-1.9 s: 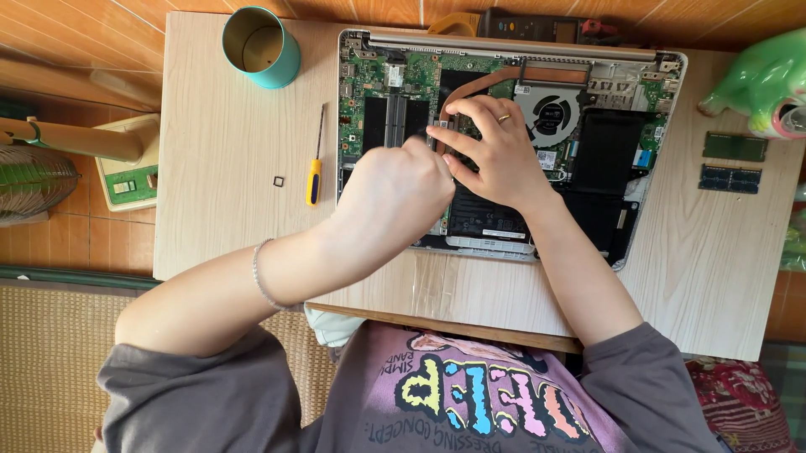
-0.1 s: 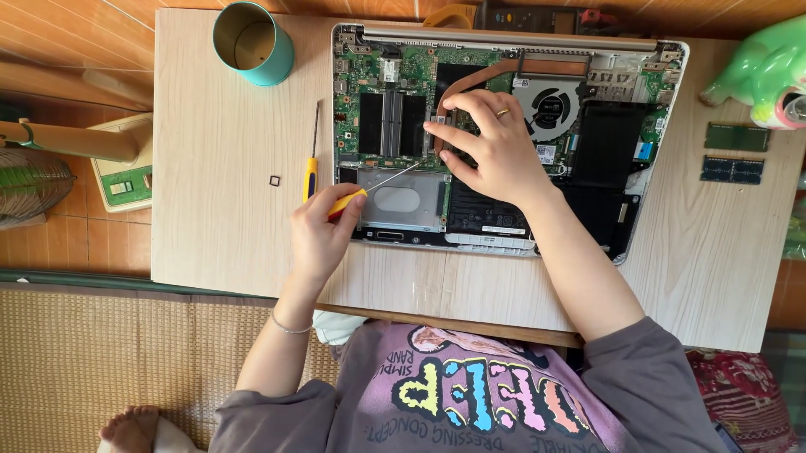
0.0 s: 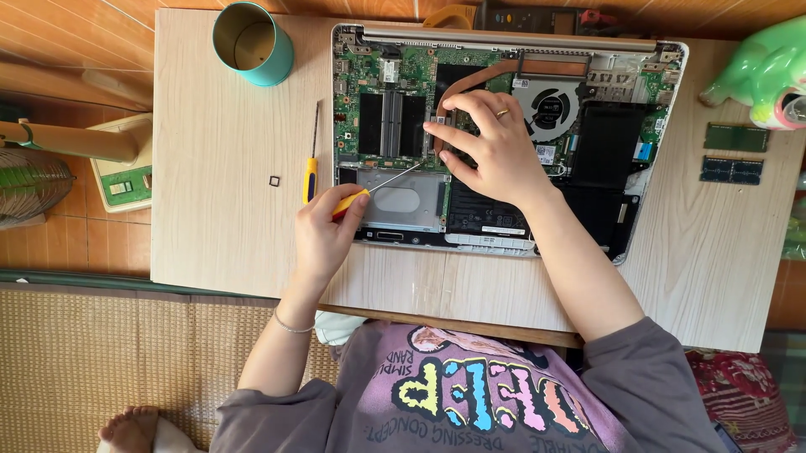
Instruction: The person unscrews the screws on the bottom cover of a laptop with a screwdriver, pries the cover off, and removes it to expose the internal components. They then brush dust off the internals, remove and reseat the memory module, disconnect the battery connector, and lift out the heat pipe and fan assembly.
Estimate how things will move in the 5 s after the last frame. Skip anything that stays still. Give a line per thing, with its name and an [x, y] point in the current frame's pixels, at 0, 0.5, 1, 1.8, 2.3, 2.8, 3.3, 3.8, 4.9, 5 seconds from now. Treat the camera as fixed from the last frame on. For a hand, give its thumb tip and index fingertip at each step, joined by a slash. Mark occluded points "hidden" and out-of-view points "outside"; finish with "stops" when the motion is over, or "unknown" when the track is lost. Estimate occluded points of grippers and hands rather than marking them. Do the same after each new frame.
red and yellow screwdriver: [366, 193] [367, 192] [365, 192] [365, 191] [250, 136] [200, 111] [341, 118] [403, 101] hidden hidden
left hand: [364, 195]/[357, 189] [366, 195]/[359, 188] [363, 195]/[357, 189] [361, 193]/[356, 190] [243, 137]/[246, 141] [196, 102]/[199, 108] [337, 125]/[328, 114] [393, 120]/[406, 105] [440, 134]/[442, 121] [446, 125]/[447, 118]
right hand: [443, 154]/[430, 130] [443, 154]/[430, 129] [444, 153]/[431, 129] [444, 153]/[431, 129] [440, 156]/[426, 135] [443, 157]/[428, 135] [466, 121]/[472, 98] [463, 126]/[461, 110] [461, 132]/[472, 116] [458, 132]/[471, 110]

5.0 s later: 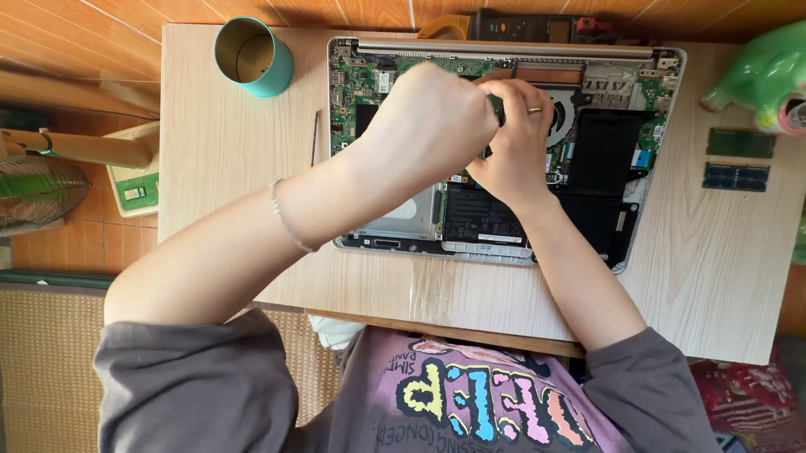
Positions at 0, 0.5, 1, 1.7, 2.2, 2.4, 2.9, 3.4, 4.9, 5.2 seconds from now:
red and yellow screwdriver: hidden hidden hidden hidden hidden hidden hidden hidden [275, 134] [388, 181]
left hand: [444, 135]/[445, 128] [462, 119]/[466, 104] [447, 116]/[452, 102] [444, 118]/[446, 109] [448, 122]/[452, 108] [451, 131]/[453, 124] [440, 127]/[443, 112] [432, 120]/[431, 120] [270, 138]/[270, 137] [388, 193]/[375, 185]
right hand: [458, 140]/[470, 119] [455, 141]/[473, 102] [459, 143]/[468, 119] [461, 140]/[470, 122] [461, 141]/[472, 116] [461, 140]/[473, 115] [461, 140]/[470, 117] [463, 135]/[464, 120] stops

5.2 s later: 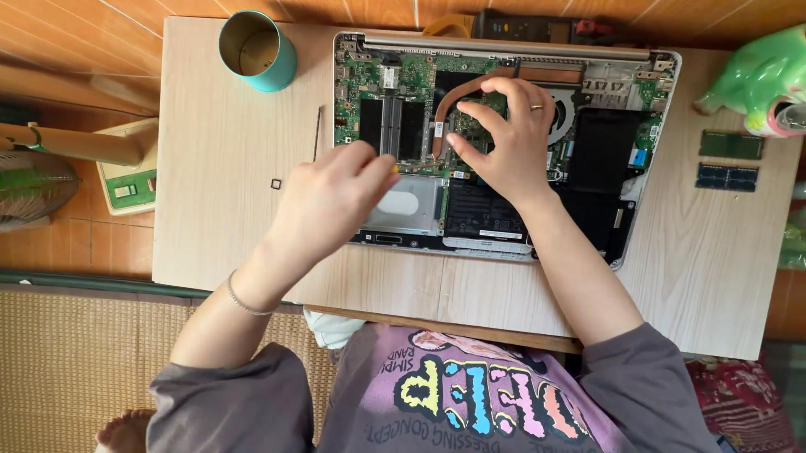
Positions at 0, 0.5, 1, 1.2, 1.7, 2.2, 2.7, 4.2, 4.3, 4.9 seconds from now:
left hand: [394, 180]/[381, 172] [396, 185]/[401, 171] [450, 186]/[443, 175] [456, 177]/[453, 148] [458, 171]/[452, 170] [448, 179]/[442, 179] [462, 183]/[456, 183] [451, 177]/[445, 174] [459, 183]/[455, 174] [453, 180]/[448, 177]

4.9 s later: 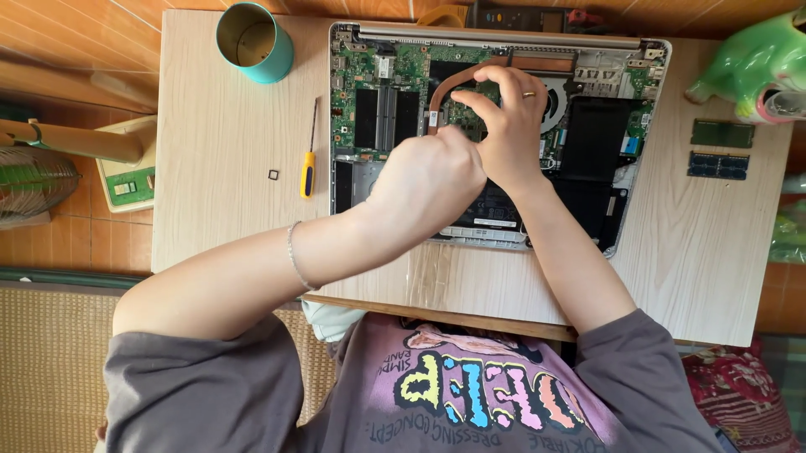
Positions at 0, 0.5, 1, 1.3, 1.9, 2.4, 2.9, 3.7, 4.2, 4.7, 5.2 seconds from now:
red and yellow screwdriver: hidden hidden hidden hidden hidden [363, 162] [182, 97] [276, 143] stops
copper heat pipe with heatsink: [489, 63] [489, 63] [489, 63] [489, 63] [489, 63] [489, 63] [489, 63] [489, 63] [489, 63] [500, 61] [505, 59]
left hand: [446, 169]/[441, 166] [441, 169]/[435, 161] [442, 169]/[436, 162] [436, 170]/[434, 161] [431, 158]/[411, 162] [348, 151]/[345, 154] [193, 103]/[194, 101] [276, 150]/[269, 143] [402, 119]/[392, 102] [445, 110]/[435, 85] [442, 106]/[434, 88]
right hand: [446, 129]/[456, 100] [450, 129]/[456, 101] [449, 130]/[456, 98] [445, 131]/[455, 99] [440, 133]/[456, 99] [438, 131]/[455, 100] [439, 133]/[453, 102] [451, 124]/[457, 102] [512, 102]/[509, 79] [506, 100]/[555, 51] [544, 95]/[587, 63]

